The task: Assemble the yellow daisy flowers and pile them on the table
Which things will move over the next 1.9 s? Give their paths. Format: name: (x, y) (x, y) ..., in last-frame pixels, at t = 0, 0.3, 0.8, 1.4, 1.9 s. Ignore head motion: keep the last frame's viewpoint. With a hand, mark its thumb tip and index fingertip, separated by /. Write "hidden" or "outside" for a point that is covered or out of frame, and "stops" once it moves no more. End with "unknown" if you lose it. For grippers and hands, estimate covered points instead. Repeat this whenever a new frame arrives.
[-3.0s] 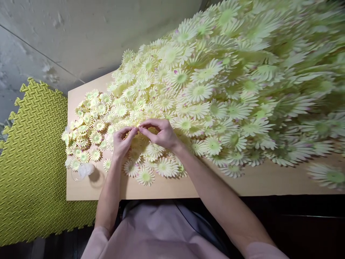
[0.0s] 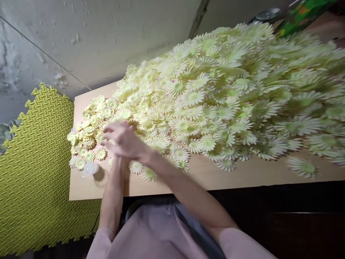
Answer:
pale yellow daisy flower: (131, 125) (137, 125) (141, 129) (138, 126) (137, 125)
right hand: (101, 145)/(104, 145) (140, 124)/(140, 125) (144, 122)/(149, 131) (142, 125)/(142, 126) (141, 125)/(142, 129)

